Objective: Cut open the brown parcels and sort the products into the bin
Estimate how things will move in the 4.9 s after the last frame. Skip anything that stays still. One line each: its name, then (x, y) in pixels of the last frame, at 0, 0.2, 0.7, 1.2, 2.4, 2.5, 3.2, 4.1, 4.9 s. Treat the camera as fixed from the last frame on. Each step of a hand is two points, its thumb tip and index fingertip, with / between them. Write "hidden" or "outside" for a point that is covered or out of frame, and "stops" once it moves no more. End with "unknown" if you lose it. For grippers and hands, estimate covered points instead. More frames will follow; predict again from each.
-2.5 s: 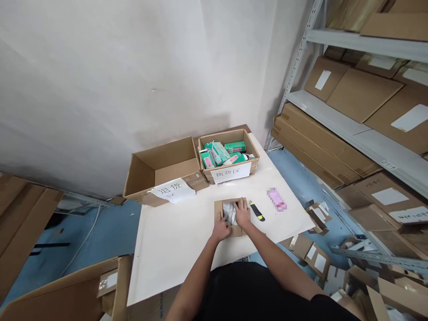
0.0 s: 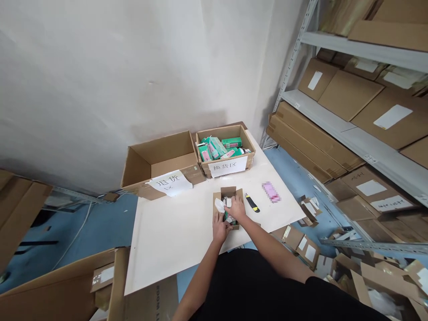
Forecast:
small brown parcel with paper padding: (229, 208) (228, 211) (227, 211) (214, 209) (186, 219) stops
green and pink product box: (230, 216) (230, 218) (228, 216) (218, 204) (226, 207) (225, 205) (225, 207) (224, 209) (225, 211)
white bottle: hidden hidden hidden hidden hidden hidden (224, 206) (223, 207) (222, 188)
crumpled white packing paper: (221, 205) (222, 205) (220, 209) (194, 216) stops
small cardboard insert: hidden hidden hidden hidden hidden hidden (230, 202) hidden (258, 229)
left hand: (232, 229)/(231, 228) (231, 229)/(230, 228) (231, 229)/(230, 229) (221, 225)/(221, 226) (225, 209)/(225, 199) (223, 204)/(223, 200) (227, 215)/(222, 199) (228, 214)/(223, 200) (227, 192)/(209, 172)
right hand: (227, 206)/(231, 201) (226, 207)/(228, 201) (227, 212)/(227, 199) (222, 198)/(218, 189) (226, 214)/(226, 198) (226, 213)/(226, 199) (233, 202)/(227, 198) (224, 213)/(224, 203) (218, 183)/(221, 175)

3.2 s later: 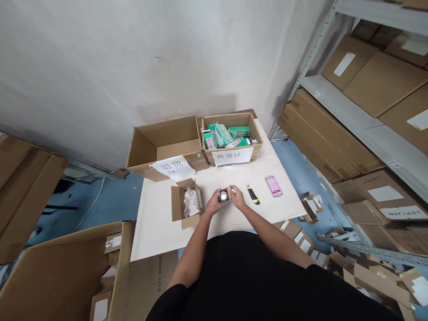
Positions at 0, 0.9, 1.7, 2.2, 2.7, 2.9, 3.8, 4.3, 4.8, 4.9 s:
white bottle: (224, 195) (222, 196) (222, 180) (216, 169) (214, 169) (214, 166) (216, 168) (211, 179) (214, 185) (215, 186)
small cardboard insert: (230, 193) hidden (254, 218) stops
left hand: (225, 204)/(222, 189) (227, 203)/(223, 190) (226, 184)/(210, 161) (220, 167)/(195, 143) (218, 163)/(195, 141) (219, 164)/(193, 140) (217, 165)/(194, 143) (212, 175)/(207, 155) (216, 186)/(211, 173) (218, 188)/(212, 175)
right hand: (233, 193)/(227, 188) (223, 202)/(224, 192) (218, 174)/(221, 165) (214, 188)/(224, 155) (213, 192)/(225, 156) (212, 190)/(229, 155) (213, 189)/(231, 157) (221, 195)/(222, 168) (225, 188)/(226, 194) (226, 187)/(227, 195)

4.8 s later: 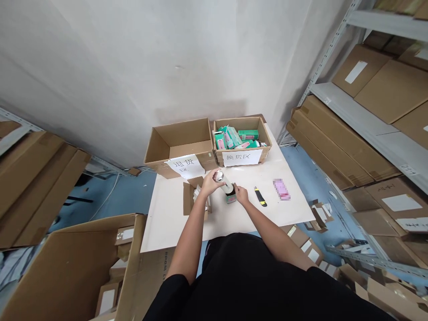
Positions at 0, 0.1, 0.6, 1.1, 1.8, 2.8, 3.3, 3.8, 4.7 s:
small brown parcel with paper padding: (195, 196) (195, 196) (195, 196) (195, 196) (195, 196) (195, 196) (195, 196) (195, 200) (234, 190)
green and pink product box: (230, 194) (230, 194) (229, 193) (228, 195) (228, 194) (228, 132) (231, 138) stops
white bottle: (224, 182) (224, 183) (229, 191) hidden hidden hidden hidden hidden hidden
crumpled white packing paper: (197, 193) (197, 193) (197, 193) (197, 193) (197, 193) (197, 193) (197, 193) (197, 200) (232, 196)
left hand: (226, 183)/(221, 170) (228, 184)/(222, 172) (233, 198)/(231, 187) (226, 191)/(227, 188) (226, 196)/(227, 193) (223, 127)/(217, 119) (206, 156)/(202, 145) (196, 218)/(195, 208) (224, 209)/(228, 208)
right hand: (234, 186)/(234, 192) (234, 185)/(235, 193) (234, 187)/(233, 194) (227, 201)/(226, 192) (233, 196)/(230, 193) (232, 127)/(234, 121) (223, 161)/(222, 150) (204, 213)/(198, 203) (243, 213)/(241, 208)

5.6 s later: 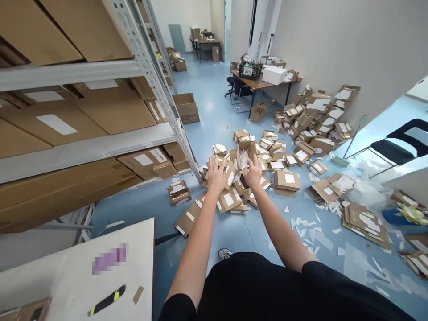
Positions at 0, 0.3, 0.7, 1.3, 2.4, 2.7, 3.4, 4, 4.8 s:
small brown parcel with paper padding: (245, 154) (219, 168) hidden hidden hidden hidden hidden hidden hidden
left hand: (223, 173)/(225, 159) (210, 182)/(209, 169) (171, 216)/(164, 204) unknown
right hand: (247, 169)/(245, 159) (225, 177)/(223, 168) (178, 203)/(169, 195) outside outside outside unknown

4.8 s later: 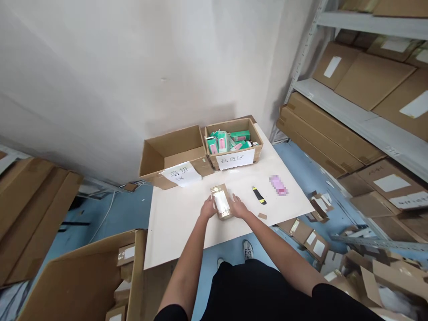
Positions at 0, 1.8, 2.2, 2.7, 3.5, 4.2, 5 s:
taped brown parcel with white label: (222, 202) (218, 199) (218, 199) (218, 199) (219, 201) (212, 202) (211, 201)
black and yellow utility knife: (259, 195) hidden (225, 198) (225, 199) (240, 205) (234, 196) (235, 210)
left hand: (218, 211)/(215, 196) (222, 212)/(219, 191) (221, 211)/(219, 190) (221, 211)/(218, 190) (221, 213)/(216, 195) (215, 216)/(215, 205) (220, 210)/(220, 198)

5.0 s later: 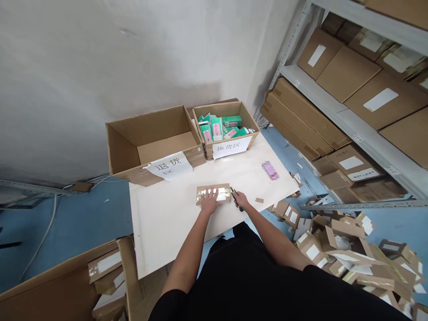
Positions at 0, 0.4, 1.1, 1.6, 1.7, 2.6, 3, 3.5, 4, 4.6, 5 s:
taped brown parcel with white label: (213, 194) (213, 194) (214, 191) (220, 192) (220, 192) (216, 191) (217, 191) (220, 191) (220, 191) (215, 195) (222, 196)
black and yellow utility knife: (236, 199) (239, 204) (232, 189) (231, 196) (233, 197) (240, 190) (242, 191) (249, 196) (240, 186) (238, 185) (235, 193)
left hand: (221, 202)/(218, 189) (221, 202)/(218, 189) (205, 198)/(204, 190) (209, 201)/(219, 188) (210, 202)/(217, 188) (220, 199)/(218, 188) (220, 199)/(218, 188) (213, 194)/(211, 184) (213, 194)/(209, 185) (213, 198)/(201, 195) (224, 199)/(216, 190)
right hand: (232, 191)/(235, 197) (233, 197)/(237, 202) (222, 191)/(231, 190) (225, 199)/(233, 195) (225, 202)/(233, 197) (233, 183)/(237, 191) (234, 187)/(240, 194) (245, 189)/(247, 193) (246, 191)/(248, 188) (235, 192)/(240, 181) (230, 190)/(232, 192)

